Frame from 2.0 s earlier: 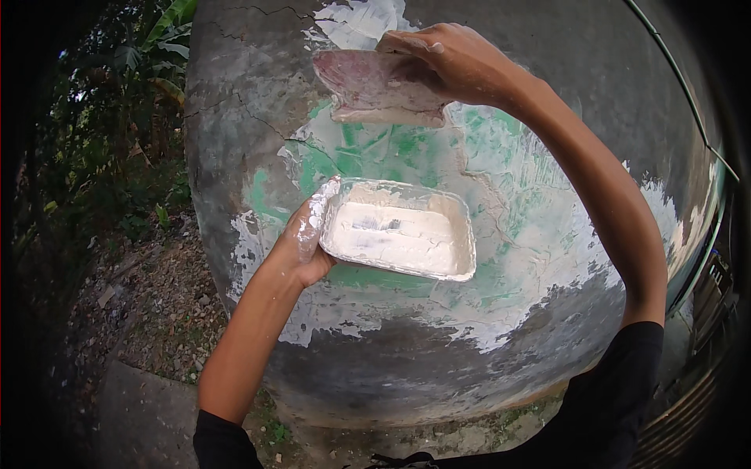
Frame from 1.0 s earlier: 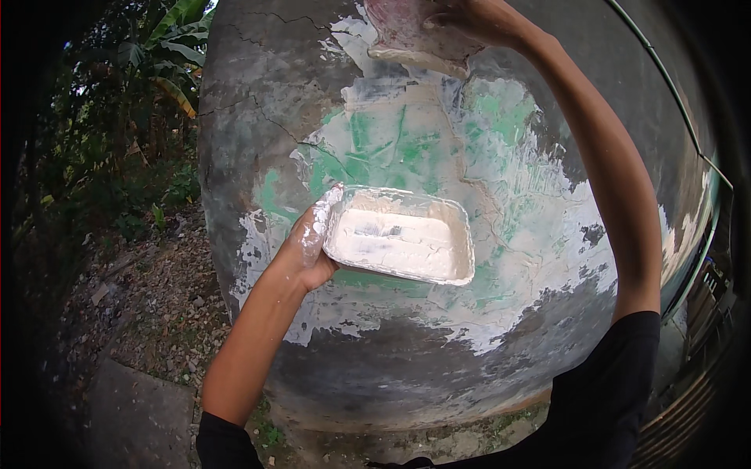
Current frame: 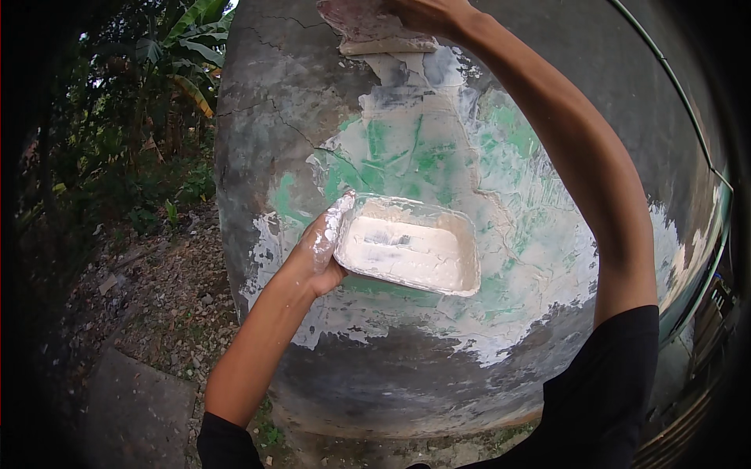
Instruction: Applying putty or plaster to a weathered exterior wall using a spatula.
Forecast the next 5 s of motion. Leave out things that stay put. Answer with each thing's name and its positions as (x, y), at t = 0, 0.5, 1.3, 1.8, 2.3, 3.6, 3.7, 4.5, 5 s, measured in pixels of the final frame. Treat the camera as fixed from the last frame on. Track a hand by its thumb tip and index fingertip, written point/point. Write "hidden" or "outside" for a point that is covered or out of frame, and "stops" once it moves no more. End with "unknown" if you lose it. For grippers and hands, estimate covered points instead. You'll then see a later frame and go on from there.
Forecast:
pink plastic putty scraper: (380, 23) (333, 24) (354, 43) (325, 70) (365, 62) (398, 315) (402, 340) (444, 466) outside
clear plastic tub of white putty: (407, 244) (384, 240) (373, 253) (344, 261) (349, 272) (391, 353) (388, 373) outside outside
left hand: (347, 193)/(372, 204) (326, 192)/(353, 201) (315, 203)/(343, 211) (283, 215)/(311, 223) (290, 225)/(320, 235) (337, 304)/(361, 308) (338, 330)/(362, 333) (372, 464)/(387, 461) outside/(413, 462)
right hand: (388, 12)/outside (346, 6)/outside (360, 17)/outside (337, 46)/(347, 28) (375, 31)/(380, 12) (420, 329)/(428, 303) (424, 358)/(431, 336) (461, 468)/(462, 456) outside/(459, 461)

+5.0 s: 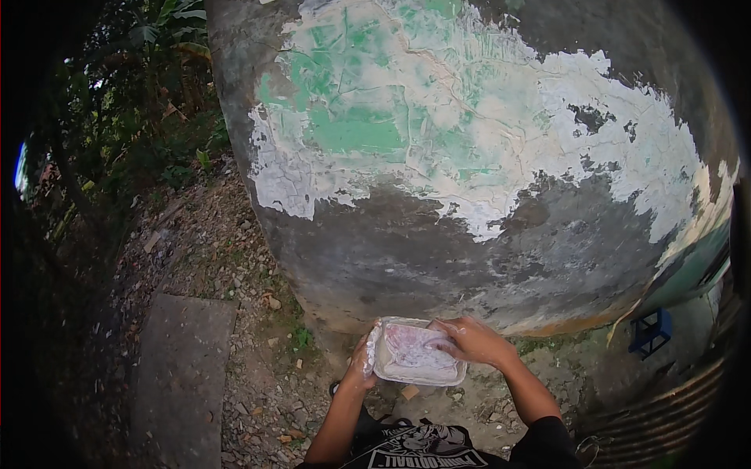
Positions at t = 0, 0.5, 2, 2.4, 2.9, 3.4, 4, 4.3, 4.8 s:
pink plastic putty scraper: (415, 348) (419, 338) (360, 297) (312, 131) (295, 44) (296, 29) (299, 38) (292, 34) (284, 40)
clear plastic tub of white putty: (419, 355) (424, 345) (368, 317) (326, 177) (305, 105) (305, 120) (300, 136) (291, 145) (289, 149)
left hand: (376, 327)/(391, 325) (375, 318)/(393, 316) (315, 296)/(333, 291) (270, 156)/(295, 157) (259, 96)/(278, 95) (265, 106)/(284, 108) (262, 120)/(281, 121) (255, 127)/(273, 129) (252, 132)/(271, 134)
right hand: (434, 348)/(429, 325) (438, 339)/(440, 313) (377, 300)/(374, 276) (326, 133)/(329, 115) (300, 39)/(306, 22) (303, 16)/(307, 5) (310, 27)/(314, 9) (301, 27)/(310, 12) (291, 27)/(299, 18)

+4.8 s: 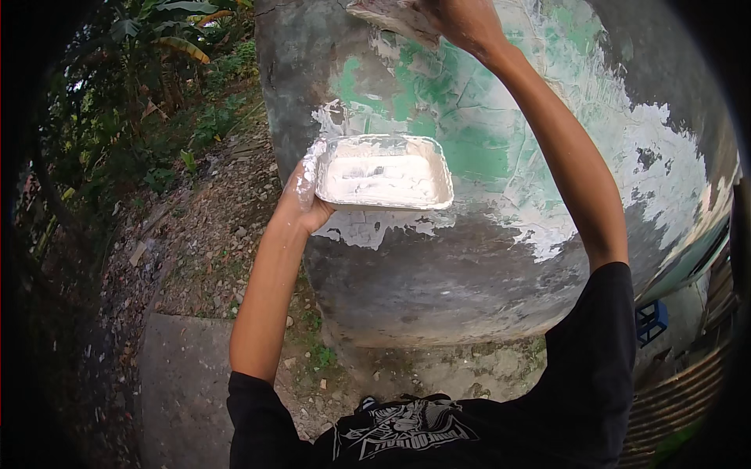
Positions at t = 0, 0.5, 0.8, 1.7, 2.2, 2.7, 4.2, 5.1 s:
pink plastic putty scraper: (397, 15) (374, 235) (371, 236) (370, 264) (372, 247) (411, 64) (363, 29) (436, 50)
clear plastic tub of white putty: (384, 172) (388, 256) (389, 282) (391, 293) (391, 278) (407, 168) (404, 176) (411, 180)
left hand: (327, 142)/(349, 146) (322, 223)/(345, 221) (326, 254)/(347, 250) (331, 271)/(352, 268) (332, 255)/(350, 254) (338, 141)/(363, 146) (340, 142)/(361, 151) (346, 147)/(366, 155)
right hand: (414, 1)/outside (395, 240)/(394, 212) (390, 246)/(391, 217) (396, 266)/(396, 245) (399, 251)/(393, 234) (432, 78)/(443, 50) (375, 7)/outside (452, 36)/(441, 21)

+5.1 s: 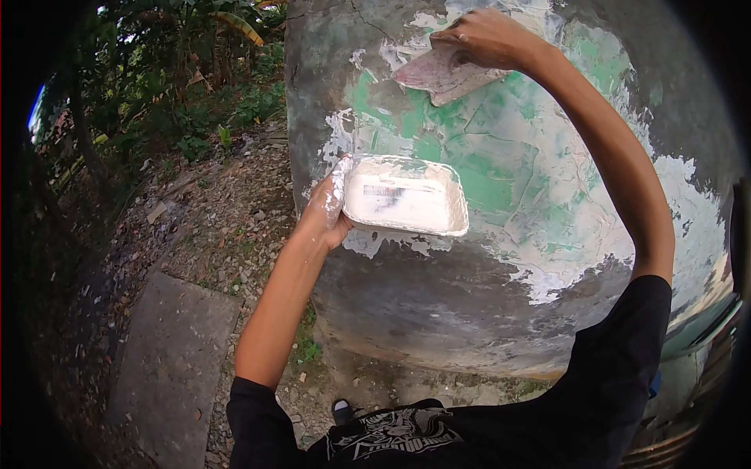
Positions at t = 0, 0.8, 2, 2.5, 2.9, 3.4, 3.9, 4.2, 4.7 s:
pink plastic putty scraper: (448, 74) (408, 51) (373, 29) (419, 89) (370, 39) (458, 83) (389, 53) (455, 117) (391, 59)
clear plastic tub of white putty: (405, 196) (404, 191) (410, 196) (403, 203) (405, 203) (399, 205) (398, 205) (395, 206) (396, 211)
left hand: (347, 155)/(368, 166) (346, 153)/(367, 161) (359, 156)/(378, 164) (348, 162)/(371, 171) (349, 162)/(371, 169) (344, 162)/(368, 170) (343, 162)/(366, 170) (339, 166)/(363, 174) (339, 170)/(362, 176)
right hand: (465, 61)/(458, 45) (430, 46)/(437, 32) (391, 20)/(392, 7) (434, 62)/(409, 52) (382, 34)/(380, 16) (469, 57)/(438, 49) (417, 35)/(395, 25) (478, 95)/(451, 87) (429, 49)/(404, 35)

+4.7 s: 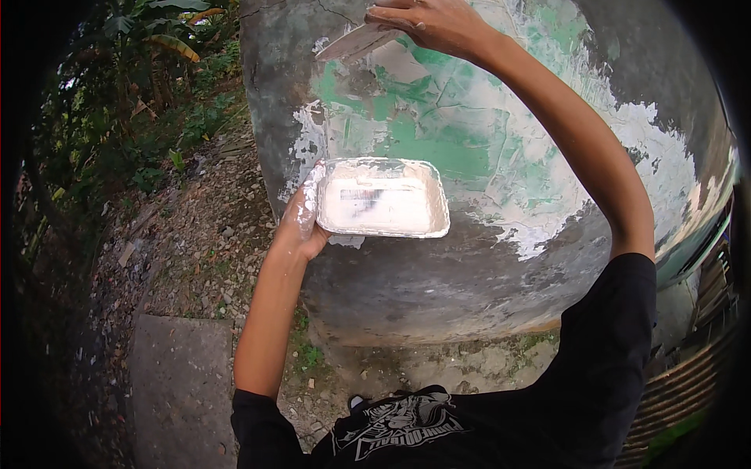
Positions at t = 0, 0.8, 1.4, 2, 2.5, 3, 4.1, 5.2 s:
pink plastic putty scraper: (358, 43) (361, 36) (361, 32) (347, 39) (316, 45) (357, 19) (353, 37) (357, 19)
clear plastic tub of white putty: (383, 197) (377, 205) (375, 210) (367, 209) (374, 209) (366, 210) (387, 207) (394, 201)
left hand: (318, 165)/(341, 168) (313, 178)/(333, 177) (314, 176)/(337, 179) (306, 177)/(329, 178) (313, 176)/(335, 177) (307, 179)/(329, 179) (329, 170)/(352, 177) (338, 165)/(359, 170)
right hand: (397, 29)/(371, 17) (385, 18)/(358, 8) (376, 21)/(374, 12) (374, 28)/(356, 7) (338, 27)/(321, 18) (374, 6)/outside (365, 26)/(364, 10) (375, 7)/outside

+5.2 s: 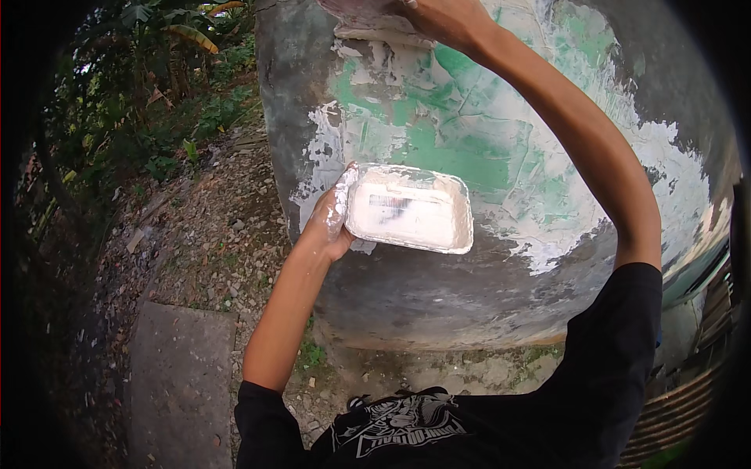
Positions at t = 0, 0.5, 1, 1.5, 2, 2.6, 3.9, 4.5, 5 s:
pink plastic putty scraper: (378, 18) (387, 85) (383, 18) (392, 67) (366, 26) hidden (423, 337) (447, 344) (434, 347)
clear plastic tub of white putty: (408, 209) (405, 209) (407, 212) (403, 218) (386, 231) (384, 250) (426, 345) (439, 353) (442, 359)
left hand: (353, 169)/(374, 174) (349, 170)/(371, 174) (351, 172)/(373, 178) (347, 181)/(370, 185) (328, 199)/(353, 201) (327, 215)/(352, 218) (368, 322)/(388, 318) (384, 340)/(400, 332) (389, 345)/(403, 338)
right hand: (397, 6)/outside (409, 63)/(388, 48) (414, 11)/outside (428, 51)/(403, 35) (388, 1)/outside outside (441, 336)/(433, 316) (474, 339)/(469, 329) (468, 344)/(455, 333)

